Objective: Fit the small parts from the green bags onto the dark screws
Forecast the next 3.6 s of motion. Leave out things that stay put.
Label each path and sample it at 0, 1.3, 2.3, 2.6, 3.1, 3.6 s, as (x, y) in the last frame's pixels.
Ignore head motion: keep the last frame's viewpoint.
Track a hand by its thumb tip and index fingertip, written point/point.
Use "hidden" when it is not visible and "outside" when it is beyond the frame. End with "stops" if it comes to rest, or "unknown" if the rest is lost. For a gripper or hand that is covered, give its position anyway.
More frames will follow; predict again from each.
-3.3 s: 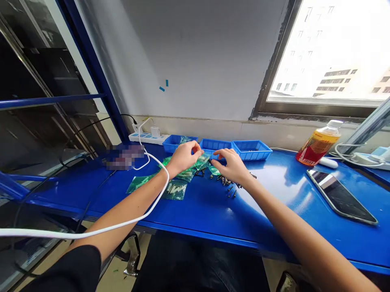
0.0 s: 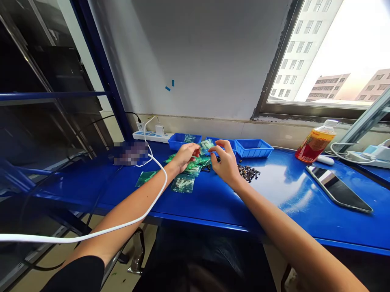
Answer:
small green plastic bag: hidden (206, 161) (204, 160) (207, 155) (210, 157) (211, 155)
left hand: (200, 147)/(199, 151) (202, 164)/(202, 158) (199, 162)/(198, 156) (204, 159)/(208, 147) (203, 151)/(206, 153) (204, 148)/(204, 152)
right hand: (214, 154)/(208, 155) (212, 166)/(214, 164) (209, 162)/(209, 164) (210, 160)/(210, 157) (213, 156)/(212, 155) (219, 149)/(219, 151)

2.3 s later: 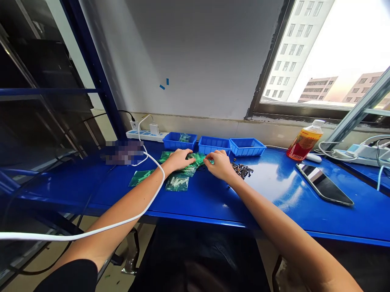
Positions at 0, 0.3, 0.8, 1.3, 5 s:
small green plastic bag: (200, 159) (202, 154) (205, 156) stops
left hand: (194, 161)/(194, 155) (200, 158)/(203, 146) (199, 150)/(201, 152) (199, 147)/(199, 151) (199, 152)/(200, 153)
right hand: (205, 160)/(205, 163) (205, 158)/(205, 156) (208, 155)/(207, 154) (214, 148)/(214, 150) unknown

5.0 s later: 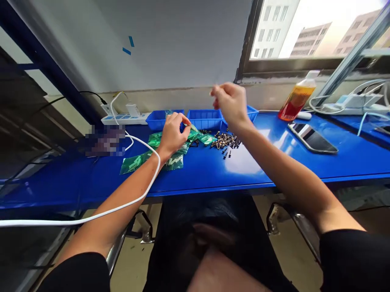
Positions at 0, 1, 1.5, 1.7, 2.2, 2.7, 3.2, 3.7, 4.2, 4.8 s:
small green plastic bag: (194, 130) (197, 123) (199, 127) (199, 122) (194, 132) (198, 124) (189, 127) (170, 115) stops
left hand: (188, 128)/(188, 129) (189, 120)/(193, 124) (190, 130)/(193, 129) (192, 135)/(196, 133) (188, 122)/(187, 137) (191, 128)/(195, 127) (190, 120)/(190, 130) (171, 109)/(175, 121) (184, 133)/(186, 134) (191, 131)/(192, 131)

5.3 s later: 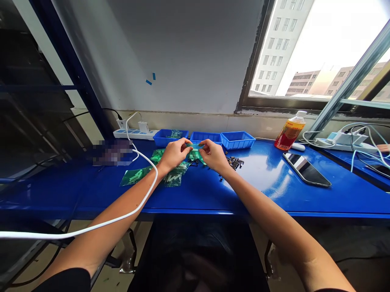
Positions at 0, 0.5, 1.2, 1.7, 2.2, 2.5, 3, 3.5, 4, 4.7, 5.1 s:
right hand: (200, 152)/(197, 148) (205, 147)/(204, 143) (205, 154)/(199, 144) (205, 152)/(198, 145) (202, 149)/(201, 153) (203, 149)/(201, 151) (204, 151)/(201, 148) (204, 151)/(204, 151) (202, 148)/(208, 149) (203, 149)/(204, 149) (204, 150)/(200, 143)

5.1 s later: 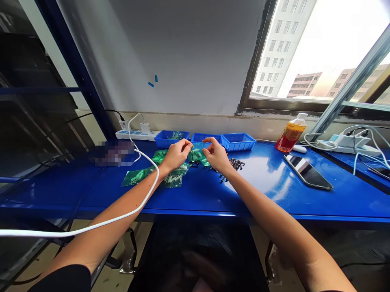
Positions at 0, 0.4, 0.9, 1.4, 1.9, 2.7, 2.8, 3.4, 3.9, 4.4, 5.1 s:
small green plastic bag: (198, 150) (197, 150) (194, 149) (191, 143) (196, 149) (196, 150) (196, 150) (197, 141) (200, 148) (201, 148) (198, 151)
left hand: (191, 146)/(192, 149) (190, 144)/(192, 147) (187, 142)/(189, 144) (182, 140)/(185, 141) (189, 155)/(194, 151) (191, 149)/(193, 140) (191, 149)/(193, 146) (190, 146)/(187, 145) (191, 145)/(189, 141) (193, 146)/(193, 144) (193, 143)/(193, 145)
right hand: (204, 151)/(201, 144) (204, 149)/(200, 145) (200, 154)/(197, 154) (196, 155)/(195, 159) (201, 150)/(203, 153) (200, 149)/(203, 152) (200, 148)/(203, 152) (202, 146)/(203, 145) (205, 146)/(207, 142) (204, 146)/(205, 141) (204, 149)/(204, 146)

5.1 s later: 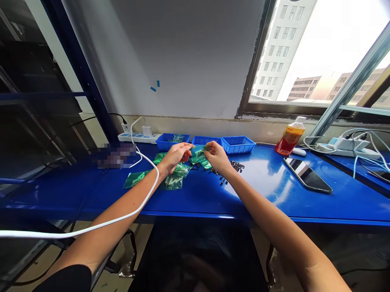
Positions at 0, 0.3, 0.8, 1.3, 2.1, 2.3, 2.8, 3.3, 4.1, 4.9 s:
left hand: (193, 146)/(194, 148) (192, 144)/(193, 146) (192, 145)/(194, 146) (192, 142)/(195, 148) (193, 146)/(194, 150) (195, 144)/(194, 153) (196, 142)/(193, 150) (195, 143)/(189, 148) (203, 152)/(193, 155) (204, 156)/(195, 157)
right hand: (205, 152)/(204, 149) (204, 155)/(202, 151) (205, 151)/(205, 149) (206, 152)/(205, 150) (207, 151)/(207, 149) (206, 152)/(205, 150) (205, 155)/(205, 151) (197, 160)/(196, 152) (200, 161)/(200, 156) (205, 164)/(203, 159)

